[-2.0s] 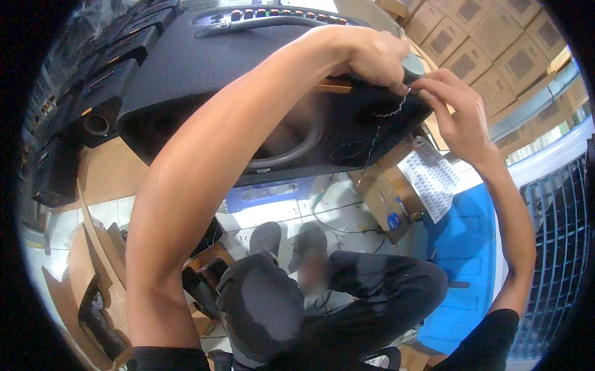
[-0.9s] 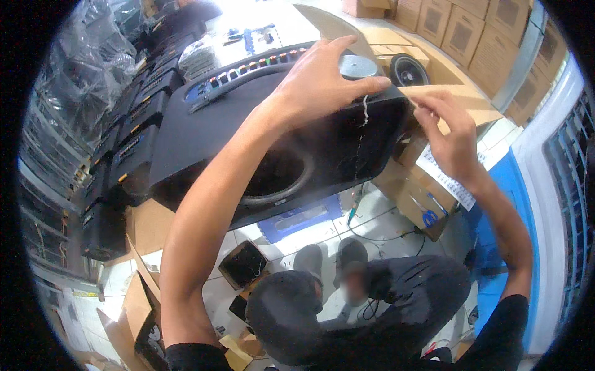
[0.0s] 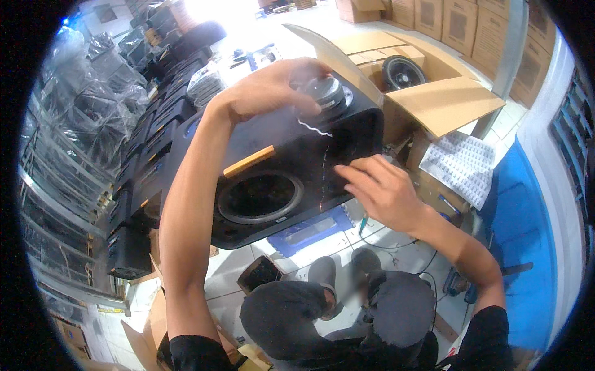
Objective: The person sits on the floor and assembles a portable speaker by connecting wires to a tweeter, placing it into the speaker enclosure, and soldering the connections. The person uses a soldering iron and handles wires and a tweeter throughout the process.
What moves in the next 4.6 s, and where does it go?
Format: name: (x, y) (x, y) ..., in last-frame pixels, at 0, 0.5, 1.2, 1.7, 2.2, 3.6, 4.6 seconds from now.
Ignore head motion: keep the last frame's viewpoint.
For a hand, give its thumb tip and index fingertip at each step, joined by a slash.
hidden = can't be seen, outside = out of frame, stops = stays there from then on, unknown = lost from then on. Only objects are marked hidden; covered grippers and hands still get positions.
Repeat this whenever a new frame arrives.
round silver tweeter: (325, 96) (327, 95) (337, 91) (334, 92) (340, 94) (346, 92) (350, 94)
thin dark wire with copper tip: (324, 173) (324, 173) (325, 180) (352, 139) (361, 97) (364, 97) (366, 99)
left hand: (310, 113)/(323, 71) (308, 114)/(336, 77) (345, 114)/(344, 73) (347, 112)/(335, 77) (348, 108)/(335, 82) (362, 105)/(337, 81) (366, 109)/(333, 83)
right hand: (353, 187)/(343, 171) (345, 164)/(341, 148) (326, 167)/(327, 158) (382, 129)/(375, 126) (365, 88)/(360, 84) (363, 93)/(362, 90) (366, 93)/(370, 98)

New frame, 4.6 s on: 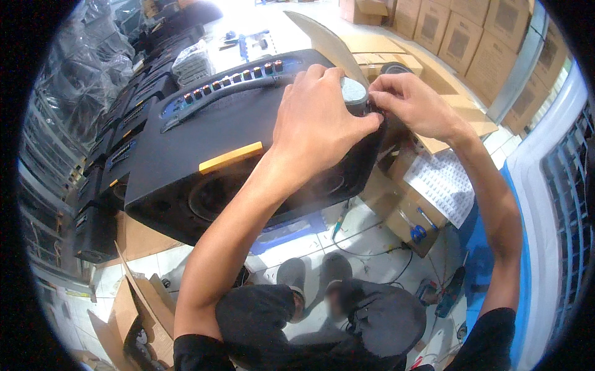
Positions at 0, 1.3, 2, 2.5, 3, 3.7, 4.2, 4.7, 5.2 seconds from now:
round silver tweeter: (354, 95) (368, 95) (370, 95) (370, 95) (372, 95) (371, 96) (368, 95) stops
thin dark wire with copper tip: (371, 103) (381, 109) (382, 95) (381, 101) (384, 104) (383, 107) (382, 104) (376, 104) (377, 103)
left hand: (369, 114)/(337, 80) (371, 118)/(347, 81) (374, 117)/(347, 81) (375, 118)/(348, 82) (374, 118)/(347, 84) (375, 118)/(347, 82) (374, 121)/(350, 79) stops
right hand: (371, 97)/(371, 103) (389, 111)/(384, 97) (392, 102)/(386, 88) (388, 103)/(380, 93) (384, 103)/(381, 97) (377, 94)/(382, 99) (375, 92)/(384, 108) (381, 100)/(381, 105) (370, 93)/(380, 106)

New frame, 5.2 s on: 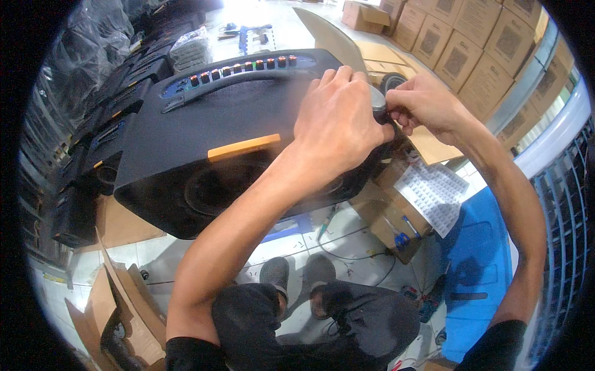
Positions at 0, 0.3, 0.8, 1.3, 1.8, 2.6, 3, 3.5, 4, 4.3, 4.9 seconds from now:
round silver tweeter: (377, 101) (377, 101) (376, 101) (376, 100) (377, 101) (375, 98) (376, 100) (368, 96) (358, 95) stops
thin dark wire with copper tip: (388, 111) (387, 110) (387, 109) (387, 109) (388, 109) (386, 109) (387, 110) (384, 106) (378, 111) (387, 120) (350, 194)
left hand: (383, 127)/(368, 82) (382, 127)/(366, 82) (381, 127)/(365, 85) (382, 126)/(365, 83) (382, 125)/(365, 81) (380, 124)/(363, 83) (378, 123)/(362, 85) (379, 110)/(360, 84) (376, 110)/(348, 85) (377, 112)/(348, 77) (375, 118)/(351, 76)
right hand: (382, 100)/(390, 114) (382, 98)/(390, 109) (391, 94)/(395, 106) (408, 116)/(392, 108) (397, 108)/(389, 100) (391, 111)/(387, 109) (389, 111)/(385, 113) (392, 105)/(382, 107) (389, 116)/(378, 109) (408, 134)/(397, 120) (363, 206)/(362, 195)

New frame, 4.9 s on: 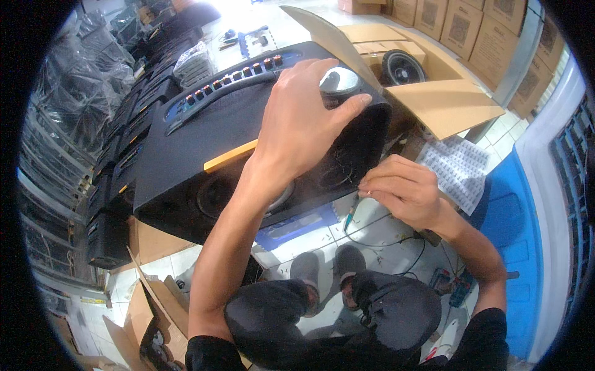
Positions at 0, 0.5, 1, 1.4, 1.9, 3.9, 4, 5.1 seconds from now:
thin dark wire with copper tip: (353, 184) (392, 140) (382, 136) (380, 139) (386, 138) (388, 138) (387, 138) (382, 136)
left hand: (363, 101)/(332, 64) (375, 158)/(383, 135) (367, 143)/(368, 137) (364, 143)/(368, 137) (368, 144)/(370, 136) (367, 138)/(378, 132) (365, 140)/(378, 134) (364, 142)/(371, 137)
right hand: (369, 194)/(365, 183) (398, 151)/(398, 138) (434, 132)/(437, 124) (391, 143)/(393, 133) (396, 139)/(401, 135) (389, 139)/(396, 131) stops

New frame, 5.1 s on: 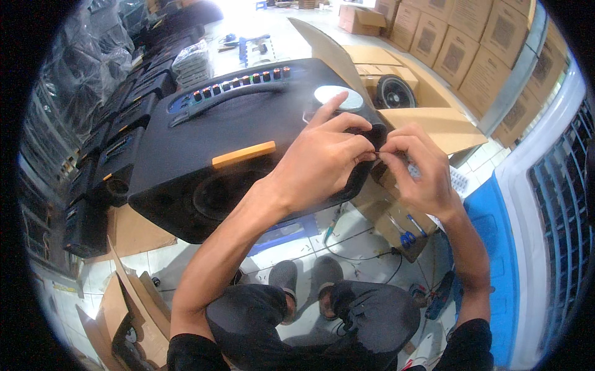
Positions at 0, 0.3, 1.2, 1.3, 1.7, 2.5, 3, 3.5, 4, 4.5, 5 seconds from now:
right hand: (383, 158)/(389, 151) (393, 170)/(387, 153) (381, 163)/(383, 148) (381, 161)/(382, 150) (384, 171)/(382, 156) (390, 157)/(393, 146) (383, 154)/(384, 150) (393, 160)/(398, 147) (391, 152)/(389, 149) (385, 151)/(383, 149) (388, 148)/(384, 144)

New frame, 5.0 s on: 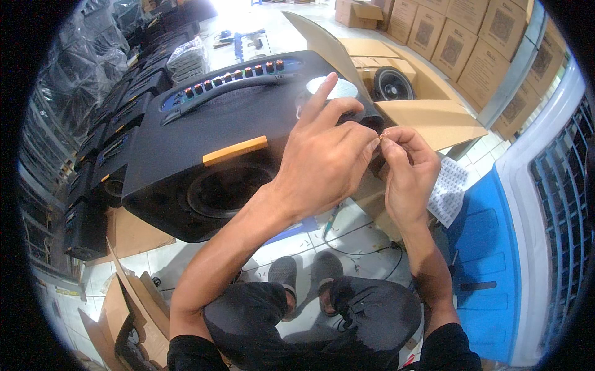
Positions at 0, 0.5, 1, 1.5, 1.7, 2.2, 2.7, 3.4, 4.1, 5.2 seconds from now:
thin dark wire with copper tip: (380, 137) (382, 138) (382, 139) (382, 137) (380, 139) (380, 133) (383, 142) (385, 139) (383, 149) (386, 149)
right hand: (385, 140)/(381, 136) (385, 140)/(381, 139) (387, 145)/(382, 147) (401, 141)/(399, 134) (383, 144)/(384, 136) (379, 144)/(389, 135) (388, 150)/(390, 143) (431, 112)/(419, 113) (391, 150)/(389, 147) (388, 171)/(393, 132)

